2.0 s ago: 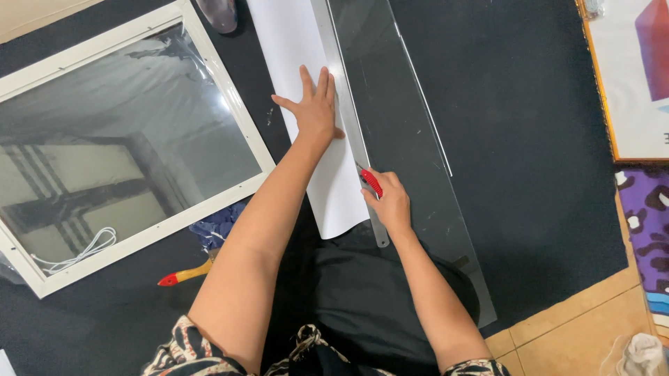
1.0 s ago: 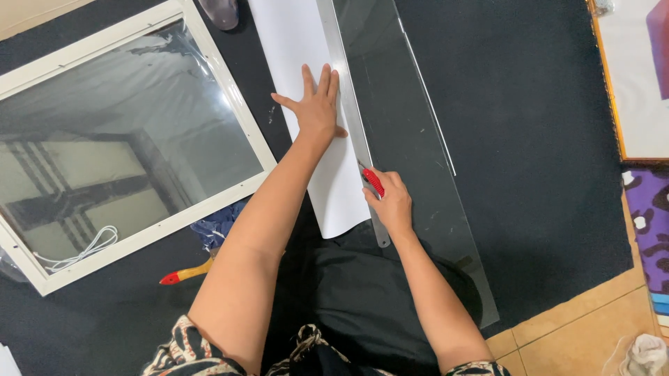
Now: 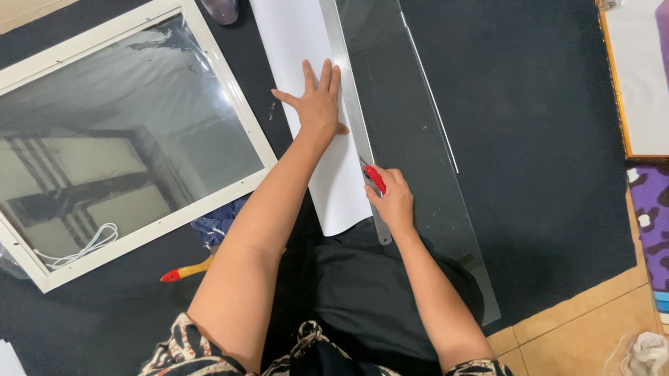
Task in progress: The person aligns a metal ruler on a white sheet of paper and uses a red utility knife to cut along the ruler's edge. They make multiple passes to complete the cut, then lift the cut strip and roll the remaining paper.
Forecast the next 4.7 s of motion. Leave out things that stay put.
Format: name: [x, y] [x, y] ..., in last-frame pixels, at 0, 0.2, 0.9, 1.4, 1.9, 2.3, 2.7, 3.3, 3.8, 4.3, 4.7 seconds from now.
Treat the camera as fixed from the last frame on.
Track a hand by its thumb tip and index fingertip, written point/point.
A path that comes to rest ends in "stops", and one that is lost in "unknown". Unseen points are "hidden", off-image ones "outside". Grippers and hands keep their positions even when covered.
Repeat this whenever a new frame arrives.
red utility knife: [377, 181] [378, 181] [379, 181] [378, 217] [375, 217] [380, 215] [385, 212] [364, 32] [381, 61] [365, 88] [363, 88]
left hand: [350, 134]/[336, 66] [350, 133]/[336, 66] [355, 134]/[339, 68] [352, 135]/[341, 72] [353, 135]/[342, 73] [355, 134]/[346, 73] [355, 137]/[345, 66] [349, 127]/[347, 65] [342, 112]/[347, 66] [345, 99]/[346, 67] [349, 96]/[347, 66]
right hand: [367, 187]/[373, 165] [368, 187]/[372, 166] [369, 187]/[374, 166] [375, 229]/[386, 221] [378, 232]/[383, 222] [377, 228]/[385, 222] [373, 224]/[389, 219] [346, 42]/[368, 39] [365, 55]/[378, 45] [358, 90]/[366, 89] [356, 90]/[366, 90]

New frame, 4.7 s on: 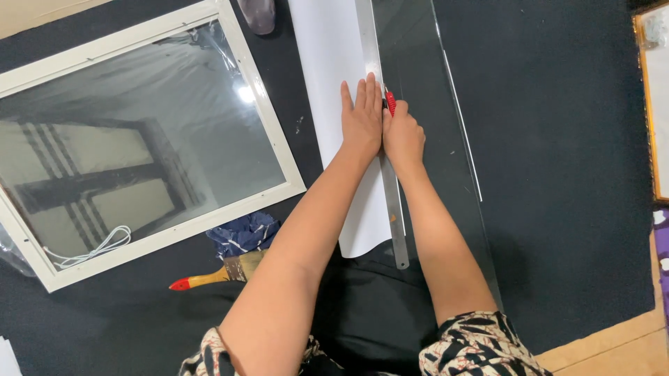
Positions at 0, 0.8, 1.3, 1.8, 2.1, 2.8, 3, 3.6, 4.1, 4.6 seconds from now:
red utility knife: [392, 109] [395, 129] [397, 139] [403, 144] [399, 130] [396, 133] [397, 139] [400, 159] [402, 173] [410, 169]
left hand: [379, 117]/[379, 87] [375, 127]/[378, 84] [372, 126]/[378, 85] [370, 128]/[378, 84] [374, 125]/[378, 84] [370, 127]/[378, 84] [370, 125]/[379, 84] [369, 128]/[379, 84] [368, 134]/[379, 84] [369, 135]/[379, 85]
right hand: [385, 111]/[395, 111] [390, 133]/[398, 136] [391, 145]/[400, 146] [397, 148]/[404, 148] [393, 132]/[399, 133] [391, 137]/[398, 140] [391, 143]/[399, 146] [395, 164]/[402, 165] [396, 178]/[404, 179] [404, 171]/[409, 171]

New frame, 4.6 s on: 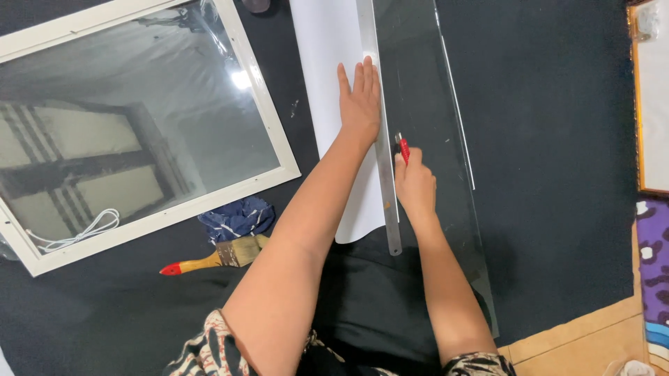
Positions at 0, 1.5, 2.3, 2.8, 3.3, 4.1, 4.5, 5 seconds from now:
red utility knife: [406, 156] [398, 171] [399, 184] [406, 172] [404, 166] [404, 168] [400, 177] [399, 177]
left hand: [365, 121]/[376, 69] [363, 125]/[377, 68] [363, 118]/[375, 68] [361, 123]/[376, 67] [378, 123]/[382, 114] [378, 188]/[380, 136] [380, 180]/[381, 136] [380, 172]/[383, 136]
right hand: [400, 158]/[405, 159] [391, 173]/[399, 176] [393, 190]/[401, 190] [385, 180]/[406, 170] [385, 177]/[407, 165] [391, 172]/[403, 168] [397, 179]/[400, 180] [396, 180]/[401, 180]

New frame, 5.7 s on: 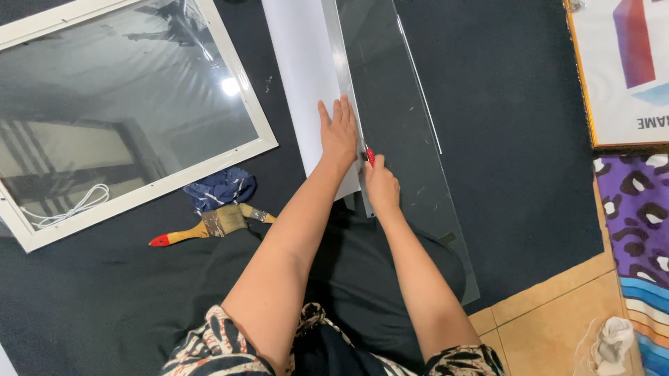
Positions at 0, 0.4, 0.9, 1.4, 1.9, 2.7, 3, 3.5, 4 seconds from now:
red utility knife: [372, 161] [374, 173] [378, 186] [379, 194] [380, 201] [383, 209] [380, 151] [367, 128] [366, 132]
left hand: [350, 153]/[351, 107] [350, 159]/[350, 107] [347, 153]/[351, 106] [345, 146]/[351, 106] [344, 148]/[350, 106] [348, 143]/[351, 106] [348, 140]/[352, 106] [352, 129]/[351, 107] [353, 132]/[351, 108]
right hand: [367, 164]/[373, 166] [370, 177]/[376, 178] [373, 190]/[379, 192] [376, 199]/[383, 200] [376, 207]/[384, 205] [381, 216]/[390, 214] [374, 152]/[380, 156] [361, 130]/[369, 138] [361, 134]/[369, 143]

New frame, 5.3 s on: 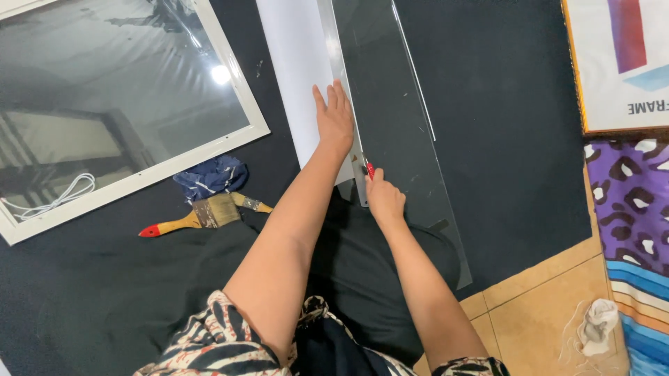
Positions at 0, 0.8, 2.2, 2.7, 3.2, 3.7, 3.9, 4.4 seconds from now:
red utility knife: [372, 173] [376, 196] [357, 106] [365, 140] [370, 161] [375, 187] [379, 189] [359, 100]
right hand: [367, 179]/[376, 181] [373, 202]/[382, 202] [350, 111]/[361, 116] [361, 145]/[370, 150] [365, 165]/[374, 170] [370, 193]/[380, 195] [376, 196]/[387, 198] [353, 102]/[362, 110]

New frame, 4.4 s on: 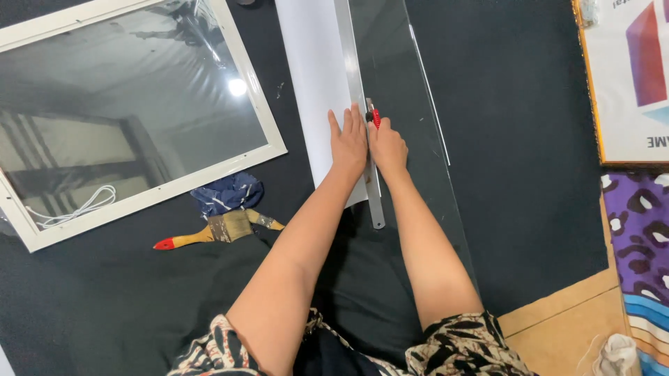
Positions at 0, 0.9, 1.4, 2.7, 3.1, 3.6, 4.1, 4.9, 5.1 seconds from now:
red utility knife: [376, 121] [375, 133] [385, 184] [389, 82] [383, 78] [390, 89] [387, 124] [393, 83] [386, 33]
left hand: [361, 137]/[362, 116] [361, 141]/[362, 118] [358, 143]/[363, 116] [357, 140]/[361, 115] [356, 138]/[361, 114] [358, 140]/[361, 115] [362, 127]/[361, 112] [352, 100]/[351, 50] [351, 86]/[352, 56]
right hand: [370, 124]/[379, 132] [369, 136]/[378, 142] [380, 189]/[389, 193] [369, 90]/[389, 87] [364, 75]/[385, 72] [373, 103]/[389, 96] [373, 141]/[390, 129] [374, 89]/[394, 91] [362, 40]/[388, 42]

